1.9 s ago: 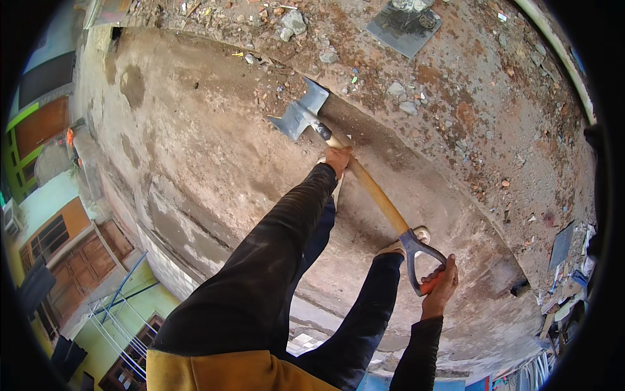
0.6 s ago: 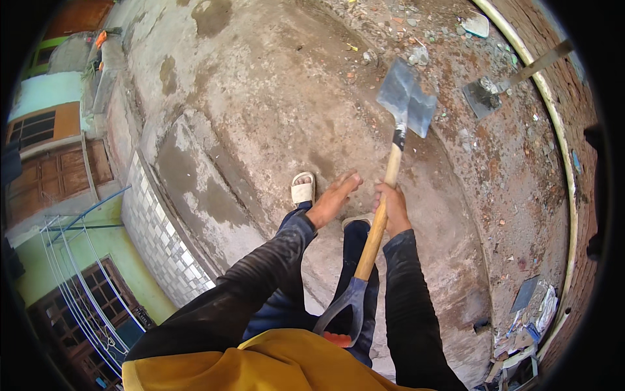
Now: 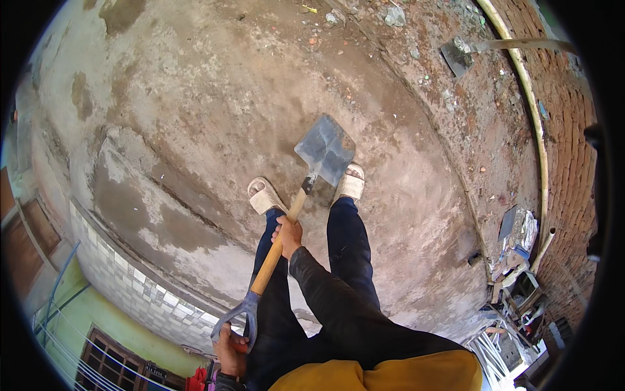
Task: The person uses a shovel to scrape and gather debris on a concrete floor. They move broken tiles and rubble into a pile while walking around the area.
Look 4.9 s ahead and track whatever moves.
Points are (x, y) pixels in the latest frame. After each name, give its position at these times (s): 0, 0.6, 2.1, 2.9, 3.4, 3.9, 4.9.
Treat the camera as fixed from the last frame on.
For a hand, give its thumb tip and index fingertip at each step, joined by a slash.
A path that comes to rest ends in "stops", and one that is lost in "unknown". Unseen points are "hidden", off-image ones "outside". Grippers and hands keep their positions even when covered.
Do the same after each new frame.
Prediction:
shovel with wooden shaft and D-grip: (290, 220) (326, 153) (278, 113) (301, 59) (219, 156) (230, 69) (131, 120)
left hand: (224, 326)/(233, 329) (233, 233)/(251, 249) (177, 219)/(198, 233) (142, 219)/(168, 240) (117, 288)/(139, 305) (118, 139)/(130, 156) (44, 217)/(55, 229)
right hand: (280, 216)/(284, 218) (330, 129)/(331, 135) (280, 96)/(282, 101) (309, 35)/(313, 46) (221, 140)/(227, 145) (252, 52)/(256, 61) (146, 109)/(154, 115)

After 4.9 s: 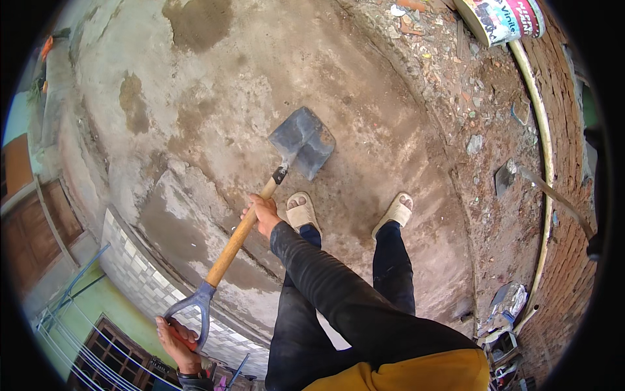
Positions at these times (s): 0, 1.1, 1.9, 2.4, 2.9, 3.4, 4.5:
shovel with wooden shaft and D-grip: (249, 221) (308, 152) (310, 155) (386, 212) (371, 233) (381, 229) (387, 247)
left hand: (157, 318)/(174, 327) (202, 207)/(216, 225) (200, 208)/(214, 222) (233, 304)/(254, 312) (290, 309)/(299, 324) (299, 300)/(309, 314) (335, 333)/(335, 345)
right hand: (251, 193)/(255, 197) (324, 120)/(325, 126) (330, 116)/(333, 121) (402, 165)/(400, 170) (368, 207)/(368, 210) (380, 203)/(380, 204) (378, 221)/(380, 224)

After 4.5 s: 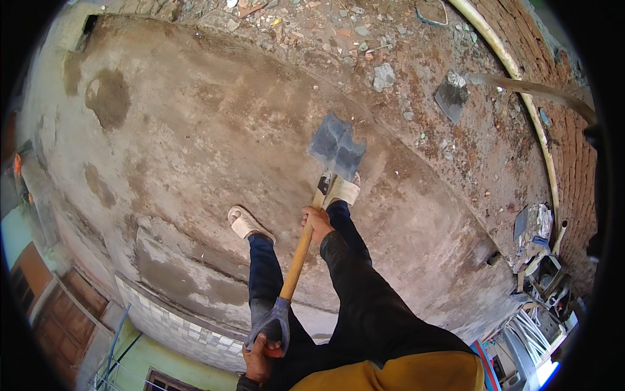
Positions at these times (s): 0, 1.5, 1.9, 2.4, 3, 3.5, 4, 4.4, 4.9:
shovel with wooden shaft and D-grip: (307, 235) (325, 244) (405, 265) (439, 312) (399, 325) (396, 308) (365, 320) (405, 321) (409, 324)
left hand: (260, 334)/(266, 346) (248, 348)/(252, 358) (229, 383)/(245, 359) (222, 214)/(223, 200) (246, 5)/(248, 17) outside unknown
right hand: (303, 208)/(307, 209) (327, 199)/(327, 204) (415, 208)/(412, 208) (449, 299)/(446, 296) (408, 318)/(404, 316) (420, 301)/(416, 297) (381, 310)/(379, 308) (411, 323)/(409, 320) (422, 325)/(418, 322)

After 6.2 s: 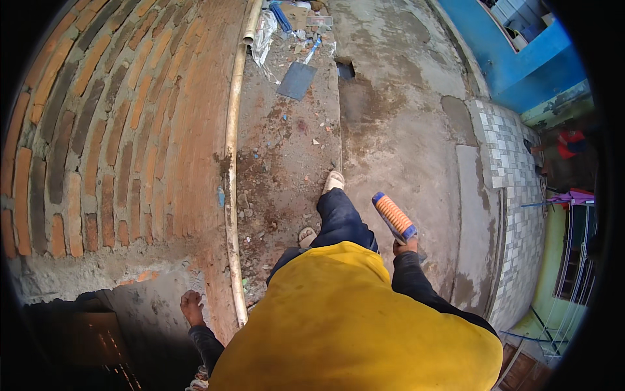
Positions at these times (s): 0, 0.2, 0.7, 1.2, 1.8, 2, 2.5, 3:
shovel with wooden shaft and D-grip: (398, 225) (398, 213) (424, 198) (408, 205) (391, 156) (400, 133) (390, 136) (381, 187)
left hand: (195, 290)/(196, 288) (213, 281)/(213, 281) (205, 235)/(201, 238) (187, 214)/(188, 216) (226, 150)/(227, 153) (220, 158)/(221, 161) (207, 144)/(208, 145) (216, 155)/(216, 157)
right hand: (410, 233)/(404, 231) (408, 219)/(402, 215) (424, 180)/(420, 183) (405, 189)/(400, 195) (394, 147)/(392, 149) (402, 121)/(401, 124) (391, 120)/(391, 124) (383, 180)/(378, 182)

